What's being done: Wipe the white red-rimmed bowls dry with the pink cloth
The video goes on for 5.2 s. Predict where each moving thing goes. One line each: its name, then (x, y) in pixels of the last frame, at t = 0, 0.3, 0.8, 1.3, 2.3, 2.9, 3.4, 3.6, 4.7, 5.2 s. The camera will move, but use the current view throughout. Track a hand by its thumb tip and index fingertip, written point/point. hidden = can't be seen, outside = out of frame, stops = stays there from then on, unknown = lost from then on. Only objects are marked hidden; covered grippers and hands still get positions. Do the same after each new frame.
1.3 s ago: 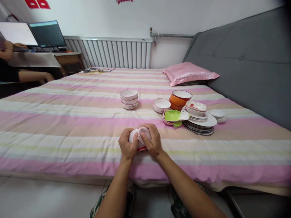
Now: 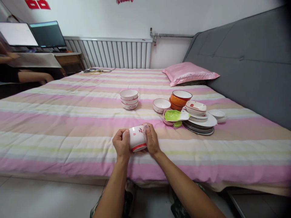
white red-rimmed bowl: (137, 138) (137, 139) (140, 137) (140, 138) (139, 137) (139, 136) (137, 133) (137, 133) (134, 135) (131, 134)
pink cloth: (147, 131) (147, 131) (149, 130) (146, 129) (148, 130) (147, 128) (141, 126) (140, 126) hidden (144, 132)
left hand: (127, 130)/(129, 134) (126, 131)/(126, 135) (129, 129)/(131, 134) (131, 131)/(132, 129) (128, 130)/(131, 128) (127, 130)/(131, 129) (135, 132)/(131, 123) (138, 132)/(133, 121) (135, 145)/(123, 125) (135, 144)/(121, 127)
right hand: (147, 129)/(142, 126) (147, 129)/(143, 125) (150, 126)/(146, 124) (145, 127)/(143, 124) (150, 126)/(144, 128) (150, 124)/(146, 123) (140, 123)/(139, 122) (141, 123)/(138, 121) unknown

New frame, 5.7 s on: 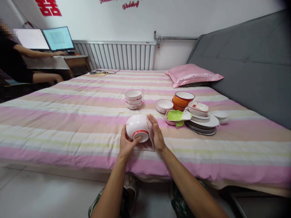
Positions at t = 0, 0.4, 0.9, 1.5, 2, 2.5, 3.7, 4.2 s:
white red-rimmed bowl: (138, 128) (139, 131) (139, 130) (139, 127) (137, 124) (137, 124) (146, 126) (145, 129)
pink cloth: (150, 137) (152, 131) (152, 129) (153, 128) (149, 129) (148, 130) (159, 134) (157, 132)
left hand: (141, 136)/(128, 123) (142, 140)/(131, 123) (141, 139)/(129, 123) (139, 134)/(135, 126) (136, 130)/(135, 125) (135, 129)/(136, 125) (146, 135)/(138, 123) (147, 138)/(140, 125)
right hand: (154, 124)/(147, 117) (148, 133)/(152, 115) (146, 134)/(152, 115) (147, 131)/(153, 114) (144, 133)/(151, 116) (142, 133)/(149, 119) (156, 131)/(154, 120) (155, 133)/(153, 120)

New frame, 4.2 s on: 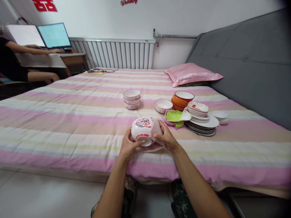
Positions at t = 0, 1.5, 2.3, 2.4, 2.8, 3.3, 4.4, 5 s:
white red-rimmed bowl: (143, 131) (142, 130) (141, 127) (141, 126) (139, 126) (139, 125) (144, 130) (142, 126)
left hand: (146, 140)/(138, 126) (144, 140)/(135, 125) (143, 135)/(138, 127) (142, 134)/(138, 127) (139, 132)/(137, 127) (139, 132)/(139, 127) (146, 137)/(139, 127) (141, 133)/(140, 128)
right hand: (154, 136)/(151, 122) (149, 135)/(153, 116) (149, 133)/(153, 117) (149, 133)/(153, 117) (146, 133)/(151, 118) (146, 135)/(152, 119) (153, 135)/(153, 120) (150, 134)/(152, 120)

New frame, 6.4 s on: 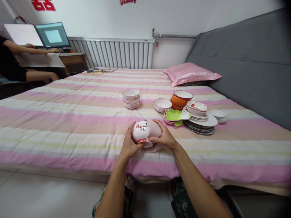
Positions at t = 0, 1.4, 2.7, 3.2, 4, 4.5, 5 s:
white red-rimmed bowl: (143, 133) (141, 132) (141, 132) (142, 131) (142, 131) (144, 132) (151, 134)
pink cloth: (155, 133) (149, 133) (151, 134) (152, 135) (154, 134) (155, 139) (151, 147)
left hand: (147, 143)/(136, 123) (146, 143)/(135, 127) (147, 141)/(134, 127) (147, 140)/(133, 127) (146, 139)/(132, 127) (148, 140)/(133, 126) (148, 140)/(143, 129)
right hand: (150, 140)/(151, 121) (147, 133)/(144, 121) (153, 130)/(152, 119) (155, 129)/(154, 119) (157, 126)/(153, 120) (158, 126)/(152, 123) (159, 124)/(154, 125)

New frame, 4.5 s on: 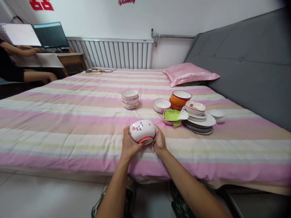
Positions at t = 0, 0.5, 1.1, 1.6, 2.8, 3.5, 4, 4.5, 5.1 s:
white red-rimmed bowl: (143, 132) (149, 135) (147, 131) (145, 130) (145, 129) (143, 132) (139, 130) stops
pink cloth: (154, 139) (150, 147) (149, 147) (148, 148) (156, 129) (158, 129) (148, 131) (148, 135) (149, 132)
left hand: (146, 141)/(132, 127) (147, 141)/(142, 129) (139, 136)/(143, 126) (135, 138)/(128, 121) (144, 133)/(141, 129) (138, 132)/(136, 129) (139, 130)/(136, 128) stops
right hand: (156, 126)/(151, 123) (158, 125)/(153, 126) (155, 131)/(152, 126) (153, 136)/(152, 123) (154, 132)/(158, 121) (164, 121)/(162, 116) (148, 132)/(142, 125) (142, 157)/(136, 150) (147, 151)/(137, 140)

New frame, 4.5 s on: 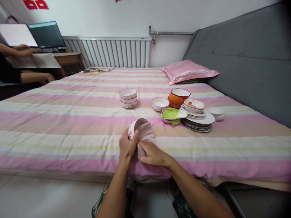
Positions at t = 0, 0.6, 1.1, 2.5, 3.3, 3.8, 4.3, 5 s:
pink cloth: (146, 135) (147, 131) (150, 130) (150, 129) (147, 130) (145, 130) (148, 129) (148, 129)
left hand: (137, 131)/(134, 127) (136, 130)/(134, 126) (144, 135)/(136, 128) (133, 128)/(137, 134) (138, 131)/(137, 136) (135, 130)/(135, 137) (136, 129)/(137, 133) (141, 133)/(136, 134)
right hand: (140, 157)/(134, 150) (145, 151)/(135, 140) (142, 144)/(138, 142) (139, 144)/(140, 143) (138, 147)/(137, 145) (140, 149)/(136, 142) (139, 145)/(138, 140) (139, 146)/(137, 141)

